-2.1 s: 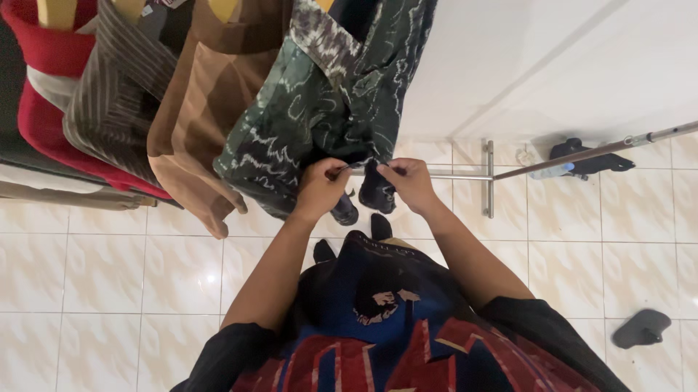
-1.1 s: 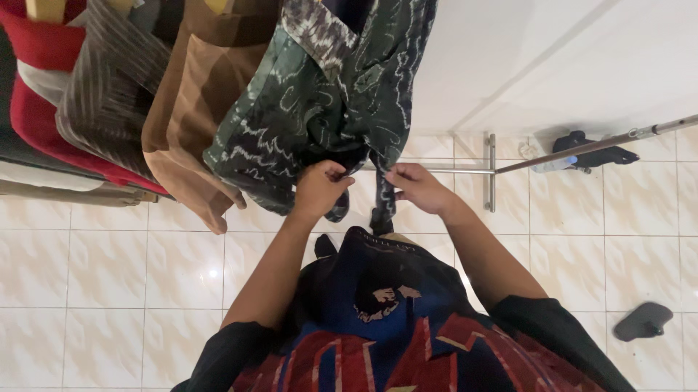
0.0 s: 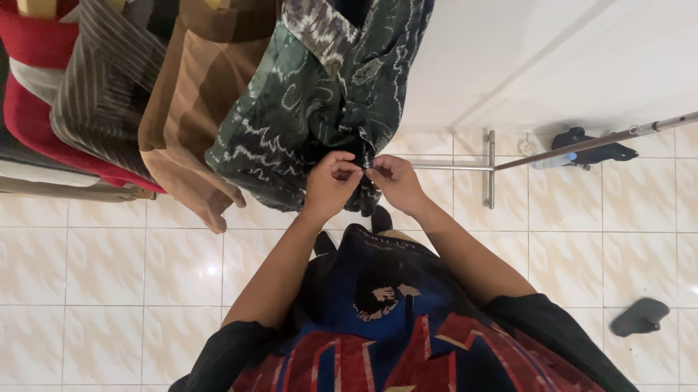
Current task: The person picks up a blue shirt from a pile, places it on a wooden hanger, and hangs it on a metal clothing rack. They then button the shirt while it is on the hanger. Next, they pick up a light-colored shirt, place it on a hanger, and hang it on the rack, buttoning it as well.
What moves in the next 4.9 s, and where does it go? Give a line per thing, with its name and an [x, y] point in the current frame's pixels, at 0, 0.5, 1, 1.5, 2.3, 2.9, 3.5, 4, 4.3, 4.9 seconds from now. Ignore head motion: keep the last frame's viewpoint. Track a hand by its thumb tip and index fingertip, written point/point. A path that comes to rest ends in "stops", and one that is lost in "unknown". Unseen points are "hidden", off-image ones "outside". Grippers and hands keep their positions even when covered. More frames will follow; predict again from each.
green patterned shirt: [322, 103] [320, 104] [317, 102] [319, 105] [319, 95] [348, 73] [355, 67] [343, 78] [310, 79] [288, 116]
left hand: [360, 173]/[354, 158] [359, 170]/[351, 155] [365, 167]/[353, 143] [358, 164]/[345, 140] [372, 202]/[370, 197] [303, 79]/[260, 33] [278, 49]/[275, 80] [301, 67]/[296, 29] [281, 141]/[274, 141] [300, 212]/[295, 205]
right hand: [368, 172]/[367, 171] [372, 169]/[367, 167] [368, 171]/[369, 161] [365, 170]/[364, 158] [368, 207]/[364, 196] [399, 58]/[403, 48] outside [383, 10]/outside [342, 65]/[354, 47] [285, 186]/[297, 179]

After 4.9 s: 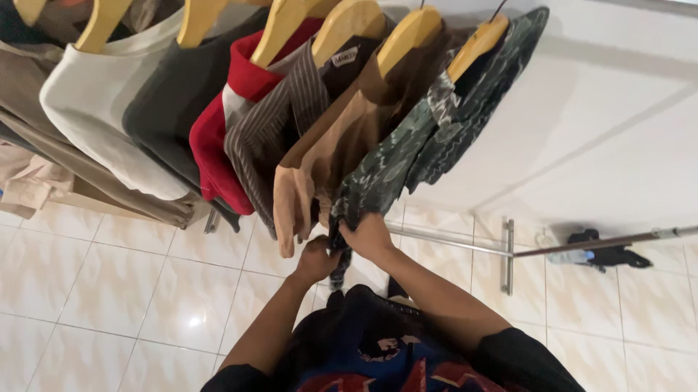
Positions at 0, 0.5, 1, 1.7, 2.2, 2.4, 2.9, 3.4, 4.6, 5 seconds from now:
green patterned shirt: [409, 152] [392, 158] [385, 144] [386, 142] [552, 197] stops
cream shirt: [31, 180] [31, 180] [31, 180] [31, 180] [31, 180] [31, 180] [31, 180] [31, 180] [324, 198] [334, 208]
left hand: [341, 251]/[336, 245] [324, 268]/[325, 261] [319, 279]/[315, 276] [331, 266]/[324, 270] [289, 295]/[276, 270] [259, 308]/[235, 282] [234, 309]/[199, 288] [237, 298]/[201, 280] [303, 243]/[299, 217] [334, 228]/[313, 194]
right hand: [340, 222]/[349, 219] [328, 256]/[325, 250] [346, 253]/[347, 247] [348, 296]/[350, 287] [304, 313]/[312, 277] [282, 305]/[284, 269] [257, 293]/[251, 258] [278, 271]/[271, 241] [359, 245]/[365, 241] [393, 230]/[383, 222]

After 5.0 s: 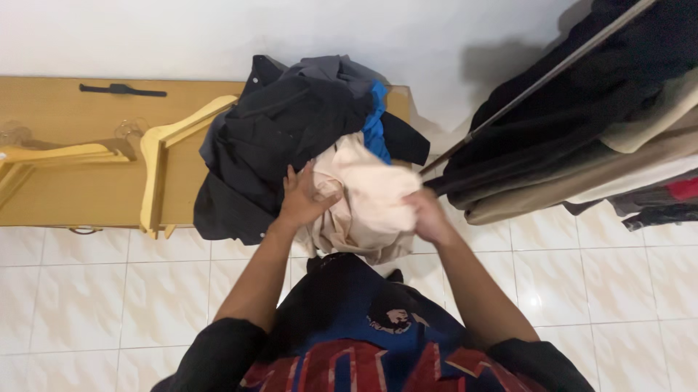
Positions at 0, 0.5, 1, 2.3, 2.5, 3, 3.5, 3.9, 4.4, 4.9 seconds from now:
cream shirt: [365, 196] [444, 194] [358, 222] [268, 108] [272, 102] [229, 111] [178, 131] stops
blue shirt: [375, 125] [375, 125] [375, 125] [332, 85] [329, 47] [379, 96] [392, 212] [397, 237] [320, 270] [224, 300]
left hand: [338, 199]/[310, 162] [340, 202]/[308, 168] [380, 251]/[383, 218] [304, 164]/[281, 112] [298, 164]/[280, 114] [316, 176]/[318, 133] [370, 211]/[374, 179] [376, 199]/[382, 181] [305, 182]/[317, 175] [230, 243]/[228, 240]
right hand: [405, 196]/[391, 187] [511, 206]/[494, 191] [399, 228]/[388, 230] [366, 112]/[349, 104] [402, 81]/[378, 58] [473, 149]/[442, 120] [405, 212]/[375, 205] [391, 227]/[369, 224] [384, 235]/[368, 225] [350, 257]/[347, 240]

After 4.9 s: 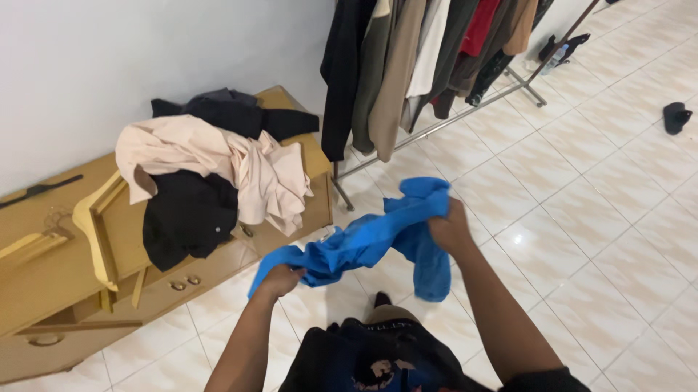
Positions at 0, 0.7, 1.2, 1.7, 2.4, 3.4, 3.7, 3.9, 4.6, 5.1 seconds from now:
blue shirt: [365, 237] [353, 256] [405, 222] [400, 211] [402, 261] [304, 315] [247, 334] [206, 353] [141, 339] [142, 350]
wooden hanger: [85, 212] [85, 212] [85, 212] [85, 212] [85, 212] [85, 212] [85, 212] [85, 212] [192, 203] [150, 189]
left hand: [309, 267]/[304, 270] [324, 264]/[326, 256] [351, 246]/[349, 255] [376, 244]/[372, 258] [390, 240]/[398, 262] [286, 343]/[285, 340] [250, 343]/[243, 345] [207, 353]/[200, 363] [123, 356]/[113, 368] [126, 359]/[115, 368]
right hand: [426, 208]/[417, 197] [372, 210]/[366, 201] [431, 161]/[422, 153] [417, 139]/[411, 135] [408, 249]/[388, 225] [316, 284]/[284, 274] [271, 273]/[268, 275] [248, 251]/[247, 248] [254, 199]/[244, 194] [218, 191]/[219, 172]

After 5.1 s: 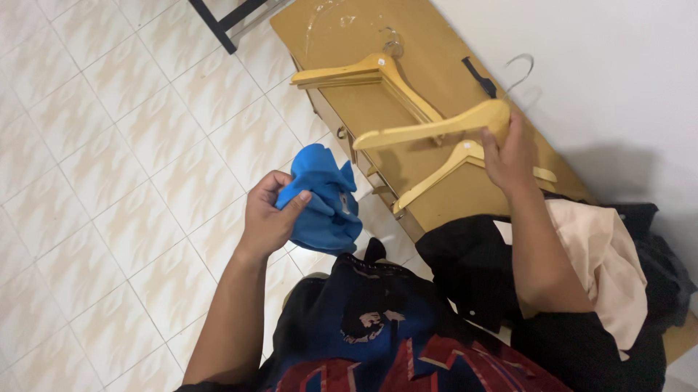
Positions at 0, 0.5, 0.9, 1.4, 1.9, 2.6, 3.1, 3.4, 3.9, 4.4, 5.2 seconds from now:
blue shirt: [322, 204] [317, 233] [322, 266] [357, 265] [438, 301] [472, 311] [497, 322] [506, 315] [499, 328] [472, 313] [466, 284]
wooden hanger: [491, 115] [444, 174] [372, 241] [384, 229] [497, 291] [594, 327] [579, 330] [577, 294] [572, 301] [512, 308] [505, 293]
left hand: [307, 193]/[297, 191] [304, 215]/[295, 214] [324, 244]/[315, 238] [339, 246]/[336, 245] [376, 298]/[381, 295] [380, 267]/[380, 258] [391, 199]/[398, 189] [412, 256]/[426, 240] [443, 319]/[455, 296] [463, 290]/[478, 265] [449, 269]/[470, 238]
right hand: [481, 133]/[501, 116] [414, 166]/[403, 184] [355, 226]/[347, 217] [372, 231]/[398, 208] [461, 294]/[498, 263] [542, 316]/[609, 304] [542, 320]/[602, 321] [542, 287]/[597, 307] [530, 287]/[577, 287] [518, 319]/[536, 282] [453, 300]/[467, 285]

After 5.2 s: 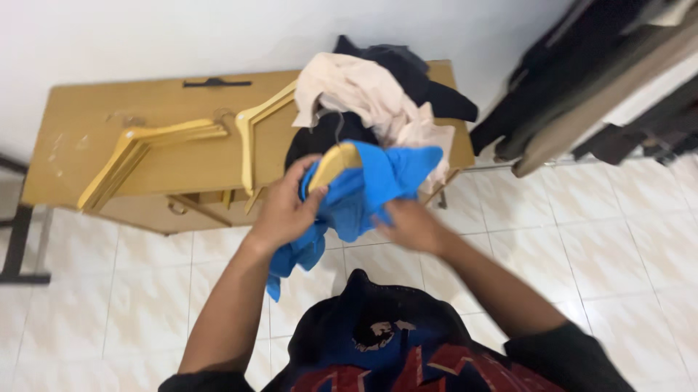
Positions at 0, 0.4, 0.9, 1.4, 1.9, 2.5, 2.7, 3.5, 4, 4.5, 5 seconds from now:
blue shirt: [360, 196] [353, 214] [358, 265] [379, 321] outside outside outside [580, 335] outside outside [674, 124]
wooden hanger: [340, 158] [333, 189] [376, 233] [386, 285] [410, 363] outside outside [612, 310] outside outside outside
left hand: [325, 187]/[318, 157] [320, 205]/[324, 192] [359, 247]/[380, 222] [391, 269]/[377, 277] [414, 361]/[421, 365] outside outside/[507, 381] [628, 329]/[636, 272] [594, 219]/[589, 210] [604, 144]/[610, 136] [609, 119]/[606, 105]
right hand: [375, 221]/[376, 203] [372, 228]/[374, 225] [405, 259]/[409, 239] [419, 311]/[422, 295] [429, 391]/[446, 374] outside outside/[485, 385] [590, 318]/[613, 305] outside outside outside

